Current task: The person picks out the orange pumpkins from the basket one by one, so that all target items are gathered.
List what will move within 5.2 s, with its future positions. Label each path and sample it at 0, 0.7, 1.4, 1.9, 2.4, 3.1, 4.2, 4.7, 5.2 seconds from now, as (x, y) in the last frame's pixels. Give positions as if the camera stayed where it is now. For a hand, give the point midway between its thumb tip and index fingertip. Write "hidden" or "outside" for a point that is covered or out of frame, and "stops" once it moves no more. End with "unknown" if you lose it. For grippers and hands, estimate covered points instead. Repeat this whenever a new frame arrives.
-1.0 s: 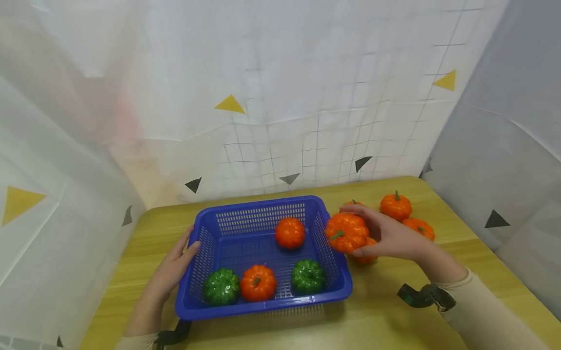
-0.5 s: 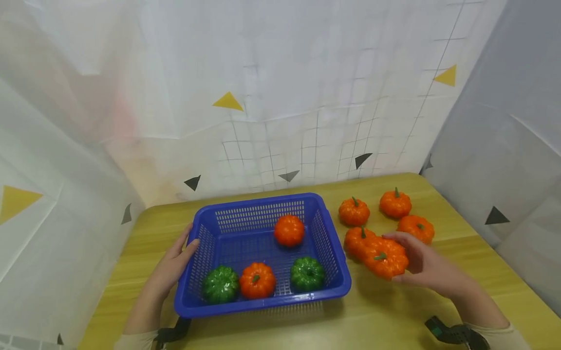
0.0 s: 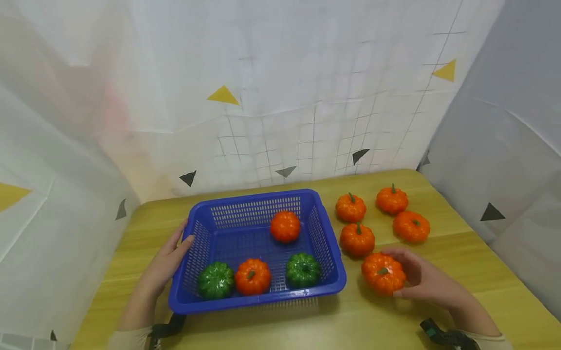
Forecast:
orange toy pumpkin: (285, 227) (285, 227) (285, 227) (285, 227) (285, 227) (285, 227) (278, 230) (275, 233) (280, 217)
right hand: (394, 272) (390, 278) (395, 274) (406, 242) (366, 212) (293, 216) (278, 231) (275, 234) (279, 220)

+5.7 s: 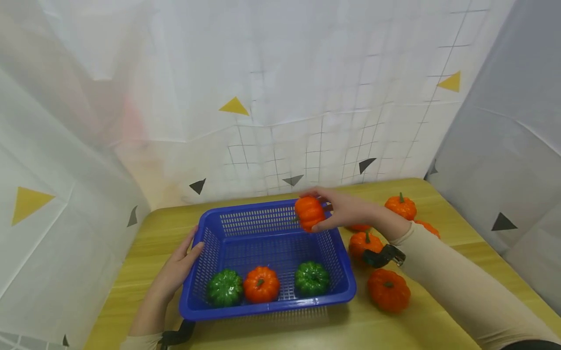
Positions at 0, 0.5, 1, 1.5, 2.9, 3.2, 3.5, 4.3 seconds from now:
orange toy pumpkin: (309, 213) (356, 220) (415, 239) (439, 266) (430, 281) stops
right hand: (312, 213) (366, 218) (423, 239) (449, 266) (446, 277) (460, 259) (452, 232) (334, 207)

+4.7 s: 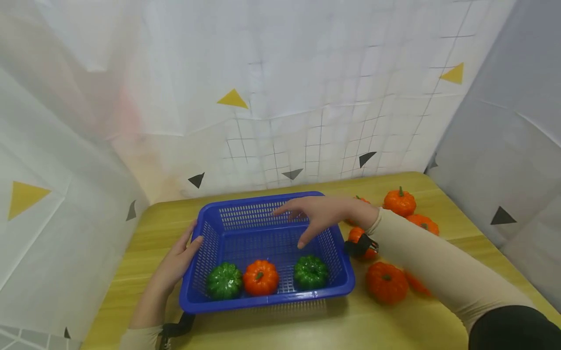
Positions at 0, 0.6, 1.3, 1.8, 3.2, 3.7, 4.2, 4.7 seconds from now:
orange toy pumpkin: (261, 278) (261, 278) (260, 279) (260, 268) (369, 216) (422, 227) (461, 245) (463, 262)
right hand: (291, 230) (266, 260) (269, 274) (269, 263) (382, 214) (437, 223) (479, 245) (481, 259)

